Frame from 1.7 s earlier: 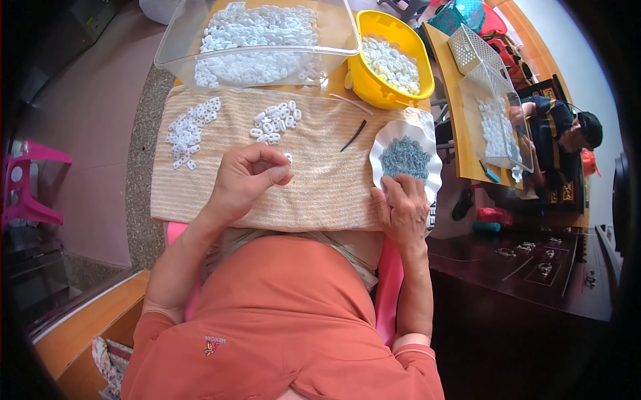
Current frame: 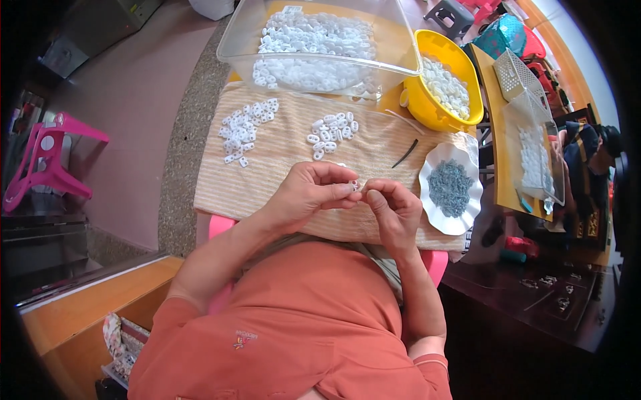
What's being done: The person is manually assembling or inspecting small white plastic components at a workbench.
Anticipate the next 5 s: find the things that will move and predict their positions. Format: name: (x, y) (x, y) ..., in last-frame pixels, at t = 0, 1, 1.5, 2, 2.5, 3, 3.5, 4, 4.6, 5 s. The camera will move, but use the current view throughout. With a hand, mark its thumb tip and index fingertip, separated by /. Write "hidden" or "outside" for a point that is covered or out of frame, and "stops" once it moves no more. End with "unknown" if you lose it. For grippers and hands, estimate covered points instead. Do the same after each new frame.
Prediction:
small metal spring: (364, 190) (362, 188) (361, 189) (360, 187) (359, 188) (361, 191) (360, 187) (360, 187) (355, 178) (356, 177)
right hand: (370, 193)/(368, 187) (366, 192)/(363, 187) (368, 191)/(363, 189) (366, 190)/(362, 190) (364, 190)/(361, 188) (365, 192)/(360, 190) (364, 188)/(359, 186) (365, 188)/(363, 187) (363, 133)/(364, 122) (358, 133)/(361, 125)

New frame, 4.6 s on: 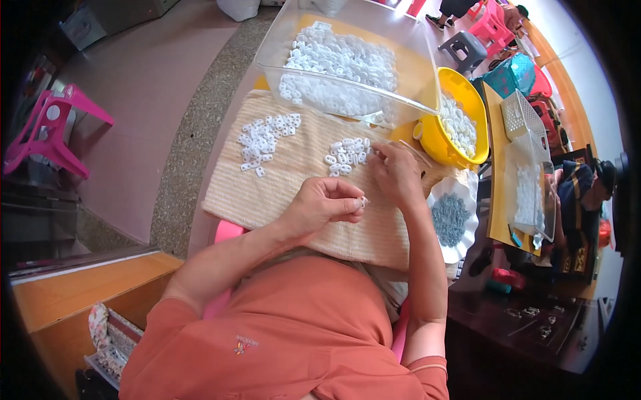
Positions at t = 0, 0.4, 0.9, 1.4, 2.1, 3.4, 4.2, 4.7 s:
white plastic cover piece: hidden (378, 159) (383, 177) (387, 197) (368, 199) (375, 202) (373, 207) (371, 207)
right hand: (376, 158)/(378, 148) (371, 158)/(374, 151) (382, 195)/(375, 176) (383, 197)/(382, 185) (369, 206)/(367, 190) (378, 209)/(375, 193) (375, 212)/(372, 196) (371, 213)/(370, 196)

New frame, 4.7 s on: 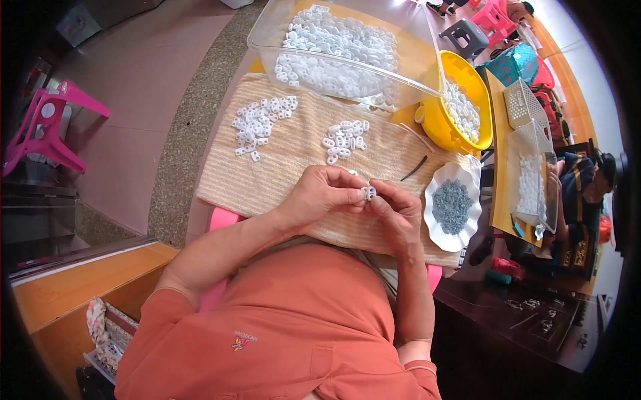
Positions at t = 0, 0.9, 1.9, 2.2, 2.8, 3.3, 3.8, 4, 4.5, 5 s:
white plastic base piece: (367, 193) (372, 200) (377, 194) (478, 138) hidden hidden hidden hidden hidden hidden
white plastic cover piece: (372, 193) (375, 200) (379, 193) (478, 138) hidden hidden hidden hidden hidden hidden
left hand: (361, 192)/(365, 188) (366, 197)/(364, 197) (363, 188)/(364, 188) (359, 186)/(358, 185) (325, 161)/(325, 151) (325, 160)/(323, 153) (283, 121)/(281, 116) (280, 122)/(278, 117) (289, 118)/(286, 115) (287, 118)/(282, 115)
right hand: (372, 199)/(371, 181) (376, 205)/(371, 187) (379, 195)/(382, 187) (465, 134)/(471, 126) (387, 161)/(387, 151) (369, 156)/(372, 144) (404, 199)/(407, 188) (408, 208)/(411, 198) (415, 218)/(417, 209) (451, 224)/(456, 214)

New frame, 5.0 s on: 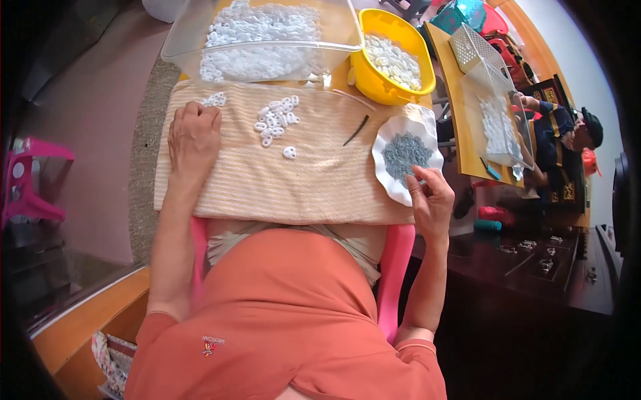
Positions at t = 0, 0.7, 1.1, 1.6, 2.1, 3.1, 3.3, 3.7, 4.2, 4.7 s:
left hand: (217, 115)/(214, 113) (209, 108)/(207, 103) (224, 115)/(222, 110) (252, 133)/(254, 125) (270, 144)/(267, 140) (277, 144)/(278, 138) (278, 146)/(278, 140) (275, 146)/(273, 139) (273, 140)/(270, 135) (272, 141)/(273, 136)
right hand: (410, 178)/(414, 168) (402, 182)/(404, 174) (400, 178)/(401, 173) (399, 174)/(401, 165) (401, 172)/(401, 166) (410, 171)/(411, 165) (404, 173)/(404, 168) (379, 172)/(377, 169) (370, 176)/(369, 174) (359, 180)/(359, 178)

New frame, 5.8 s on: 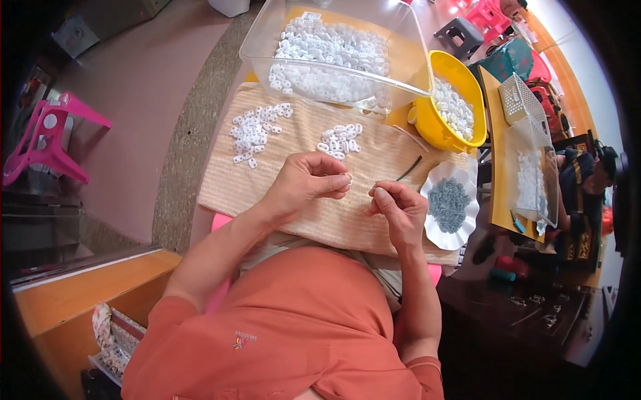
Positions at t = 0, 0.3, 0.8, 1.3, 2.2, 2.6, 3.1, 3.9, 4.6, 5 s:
white plastic base piece: (349, 178) (351, 183) (353, 187) (355, 190) (354, 191) (351, 185) (352, 183) (349, 179) stops
small metal spring: (373, 189) (360, 185) (359, 186) (358, 190) (357, 189) (355, 183) (356, 182) (353, 178) hidden hidden
left hand: (344, 177)/(345, 174) (346, 183)/(351, 178) (349, 187)/(355, 181) (350, 191)/(357, 183) (350, 192)/(356, 185) (347, 186)/(351, 178) (346, 184)/(350, 178) (343, 180)/(347, 173) (342, 179)/(346, 172) unknown
right hand: (379, 192)/(375, 188) (369, 189)/(364, 183) (364, 189)/(360, 185) (363, 192)/(358, 189) (362, 192)/(362, 189) (368, 160)/(367, 158) (356, 150)/(360, 140) (365, 160)/(365, 149) (367, 156)/(367, 150) (367, 160)/(371, 153)

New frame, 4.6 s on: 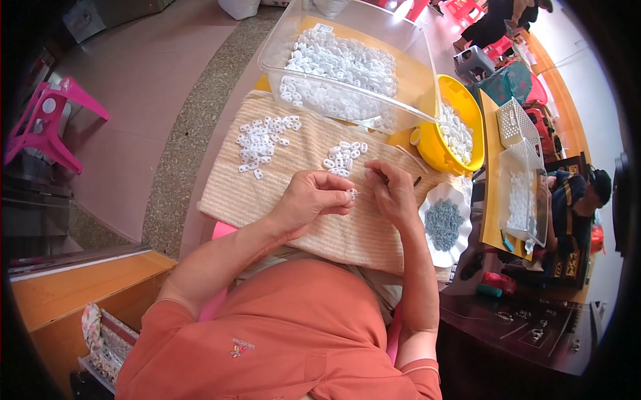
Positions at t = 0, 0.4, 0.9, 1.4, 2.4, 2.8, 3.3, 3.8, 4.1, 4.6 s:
white plastic cover piece: hidden hidden (374, 175) (372, 179) (371, 192) (362, 197) (361, 199) (371, 198) (369, 200) (367, 202)
right hand: (371, 173)/(371, 167) (370, 177)/(374, 170) (370, 179)/(372, 175) (374, 183)/(375, 178) (370, 198)/(371, 189) (364, 201)/(362, 195) (364, 203)/(361, 197) (369, 205)/(370, 190) stops

